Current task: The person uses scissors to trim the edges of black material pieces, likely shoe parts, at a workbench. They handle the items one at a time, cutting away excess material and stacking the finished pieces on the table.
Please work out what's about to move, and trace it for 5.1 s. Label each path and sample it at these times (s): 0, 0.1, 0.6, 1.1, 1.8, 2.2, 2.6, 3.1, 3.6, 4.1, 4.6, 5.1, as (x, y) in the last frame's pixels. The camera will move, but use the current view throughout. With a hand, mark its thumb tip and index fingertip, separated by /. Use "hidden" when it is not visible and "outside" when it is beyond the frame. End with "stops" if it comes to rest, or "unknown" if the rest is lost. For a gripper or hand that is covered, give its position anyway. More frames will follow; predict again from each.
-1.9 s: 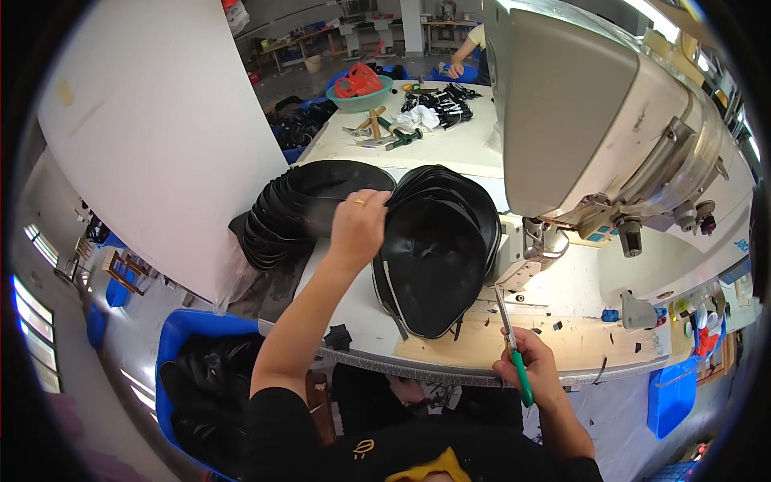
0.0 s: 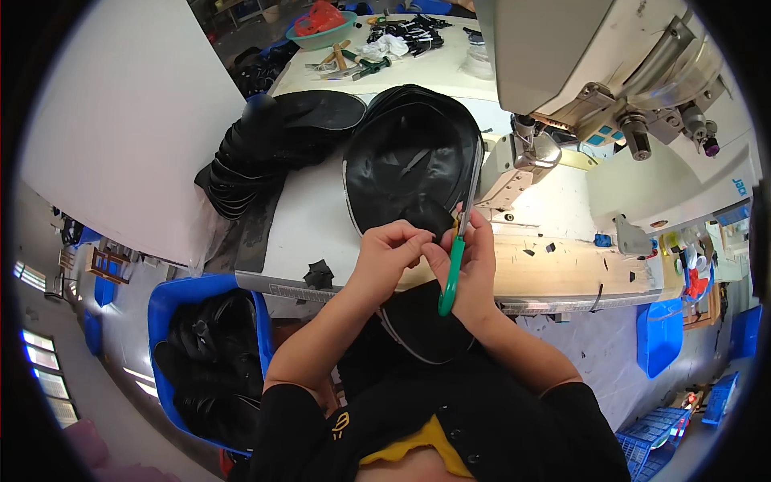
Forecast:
scissors with green and yellow handles: (459, 239) (449, 240) (451, 239) (457, 235) (503, 241) (505, 240) (502, 253) (492, 262) (517, 270) (506, 279) (503, 291) (495, 296)
black leather shoe upper: (424, 289) (446, 288) (413, 279) (433, 293) (438, 303) (440, 299) (436, 300) (436, 300) (429, 297) (433, 304) (436, 320) (429, 318)
left hand: (422, 236)/(426, 239) (419, 237)/(424, 239) (418, 230)/(424, 231) (425, 238)/(422, 230) (440, 263)/(436, 256) (440, 246)/(435, 245) (314, 242)/(309, 246) (358, 275)/(343, 245) (396, 260)/(399, 242) (404, 282)/(400, 260) (421, 313)/(422, 285) (431, 320)/(420, 308)
right hand: (426, 252)/(452, 213) (426, 250)/(452, 209) (421, 254)/(442, 215) (440, 259)/(438, 222) (516, 250)/(491, 229) (519, 246)/(496, 223) (512, 260)/(491, 236) (507, 265)/(486, 245) (515, 288)/(506, 245) (505, 297)/(500, 253) (508, 306)/(492, 265) (503, 308)/(481, 267)

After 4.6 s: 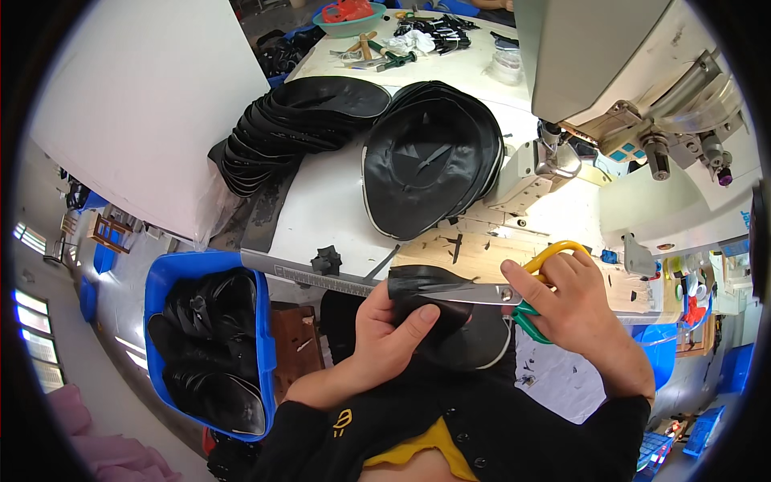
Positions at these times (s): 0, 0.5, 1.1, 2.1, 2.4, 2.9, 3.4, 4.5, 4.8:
scissors with green and yellow handles: (513, 294) (506, 298) (496, 298) (493, 300) (492, 301) (479, 298) (475, 293) (452, 251) (456, 281)
black leather shoe upper: (446, 316) (437, 313) (434, 313) (435, 308) (434, 307) (424, 303) (422, 300) (407, 296) (403, 296)
left hand: (432, 307)/(436, 279) (440, 315)/(431, 302) (436, 312)/(428, 301) (416, 304)/(412, 279) (422, 311)/(420, 291) (414, 309)/(414, 289) (412, 308)/(409, 284) (383, 284)/(376, 263) (376, 281)/(368, 257)
right hand: (516, 310)/(507, 267) (511, 311)/(496, 267) (501, 313)/(492, 266) (490, 333)/(484, 274) (491, 336)/(484, 278) (479, 330)/(467, 274) (474, 326)/(463, 266) (449, 293)/(445, 230) (460, 314)/(450, 258)

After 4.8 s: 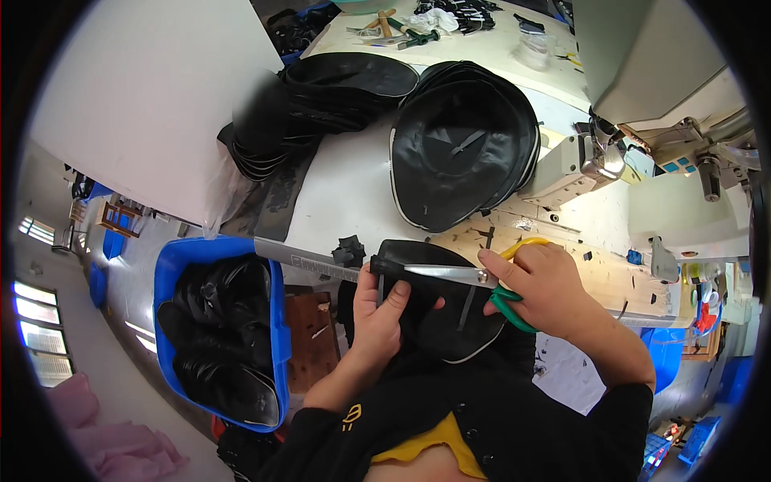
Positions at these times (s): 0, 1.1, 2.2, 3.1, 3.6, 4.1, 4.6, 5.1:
scissors with green and yellow handles: (490, 280) (478, 97) (491, 231) (520, 225) (480, 212) (488, 201) (493, 192) (509, 209)
black leather shoe upper: (438, 299) (344, 76) (352, 74) (350, 64) stops
black leather shoe upper: (461, 149) (461, 149) (461, 149) (444, 156) (435, 293) (427, 291) (435, 288) (415, 271)
left hand: (405, 278)/(396, 251) (283, 76)/(275, 71) (372, 116)/(354, 83) (467, 90)/(475, 83) (430, 214)/(447, 230) (416, 215)/(434, 218) (433, 259)/(432, 251) (436, 249)/(458, 234)
right hand: (492, 314)/(486, 256) (454, 103)/(462, 80) (469, 261)/(475, 212) (488, 248)/(514, 195) (472, 235)/(481, 178) (467, 230)/(462, 183) (470, 210)/(479, 167) (479, 226)/(496, 186)

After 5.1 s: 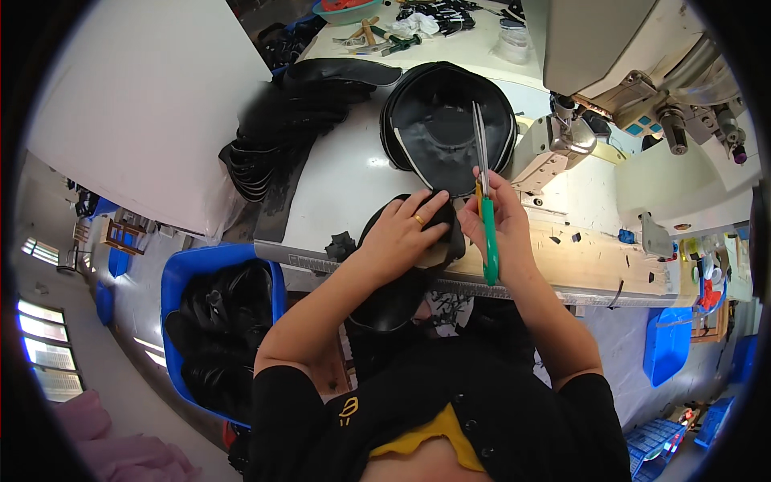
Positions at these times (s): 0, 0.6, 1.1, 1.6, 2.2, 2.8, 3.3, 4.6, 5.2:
scissors with green and yellow handles: (485, 195) (440, 241) (498, 228) (486, 219) (490, 211) (485, 210) (468, 224) (481, 219) (495, 226)
black leather shoe upper: (404, 263) (387, 269) (432, 270) (438, 279) (434, 271) (420, 274) (432, 285) (437, 284) (438, 279)
left hand: (422, 241)/(443, 225) (415, 251)/(424, 245) (456, 246)/(455, 234) (444, 238)/(445, 235) (457, 240)/(463, 226) (451, 219)/(442, 213) (430, 207)/(443, 212) (449, 233)/(453, 230) (450, 223)/(452, 219)
right hand: (458, 214)/(472, 174) (439, 255)/(439, 214) (484, 244)/(481, 203) (489, 227)/(485, 189) (466, 225)/(484, 190) (459, 222)/(476, 189) (447, 235)/(477, 195) (458, 237)/(475, 193) (475, 252)/(479, 205)

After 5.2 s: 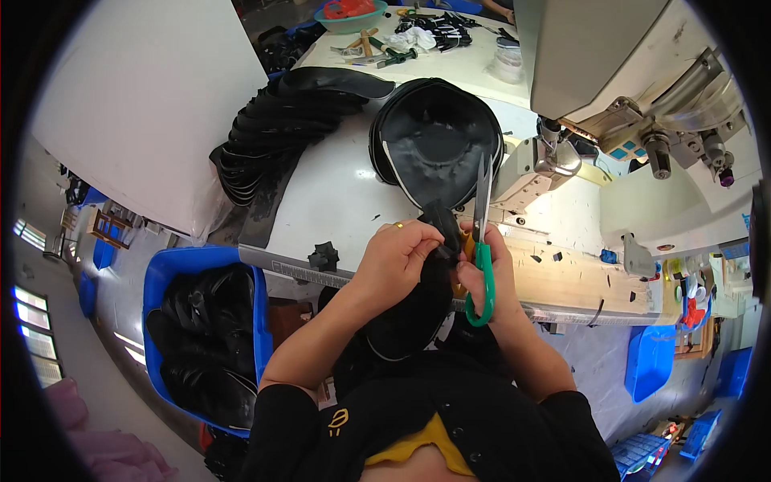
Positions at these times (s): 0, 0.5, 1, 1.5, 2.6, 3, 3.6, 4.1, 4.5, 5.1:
scissors with green and yellow handles: (478, 243) (551, 265) (546, 262) (537, 270) (538, 269) (492, 280) (495, 289) (488, 292) (485, 298) (491, 301)
black leather shoe upper: (419, 293) (438, 295) (441, 294) (441, 293) (420, 274) (407, 293) (411, 298) (413, 302) (416, 314) (410, 312)
left hand: (433, 239)/(436, 235) (465, 245)/(470, 241) (474, 238)/(475, 237) (459, 216)/(462, 214) (413, 222)/(423, 216) (388, 265)/(387, 241) (389, 274)/(386, 256) (390, 285)/(386, 259) (406, 308)/(401, 286) (407, 314)/(402, 298)
right hand: (457, 268)/(464, 223) (551, 297)/(545, 250) (545, 283)/(539, 245) (539, 290)/(535, 257) (524, 295)/(531, 247) (491, 305)/(490, 251) (495, 313)/(495, 259) (489, 311)/(486, 260) (489, 318)/(480, 270) (491, 323)/(479, 273)

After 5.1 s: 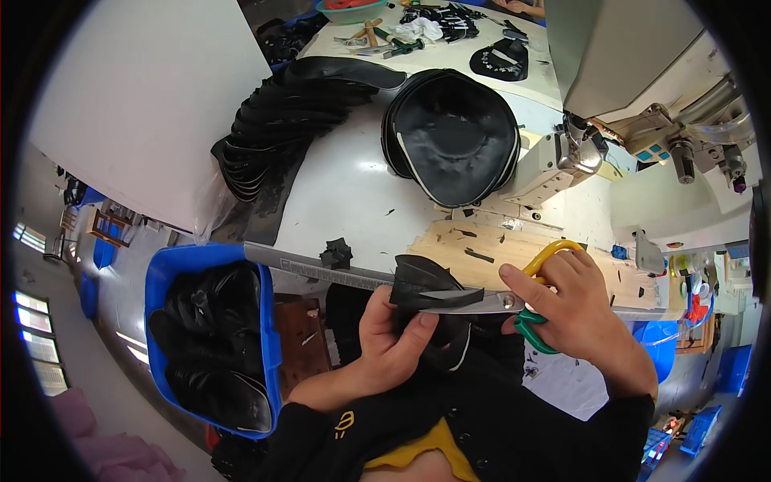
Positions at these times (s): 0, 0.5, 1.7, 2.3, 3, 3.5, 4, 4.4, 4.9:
scissors with green and yellow handles: (514, 300) (503, 295) (490, 300) (482, 268) (468, 285) (479, 283) (492, 292) (488, 290) (493, 282)
black leather shoe upper: (434, 313) (438, 314) (436, 318) (411, 306) (409, 307) (414, 309) (413, 304) stops
left hand: (431, 315)/(426, 299) (438, 318)/(434, 307) (425, 313)/(423, 293) (384, 294)/(377, 274) (386, 293)/(377, 272) (398, 300)/(389, 277) (398, 293)/(388, 274) (401, 294)/(391, 275) (402, 286)/(396, 272)
right hand: (513, 321)/(504, 272) (500, 316)/(498, 262) (486, 338)/(479, 274) (477, 310)/(471, 244) (475, 318)/(465, 262) (480, 317)/(474, 260) (494, 318)/(489, 266) stops

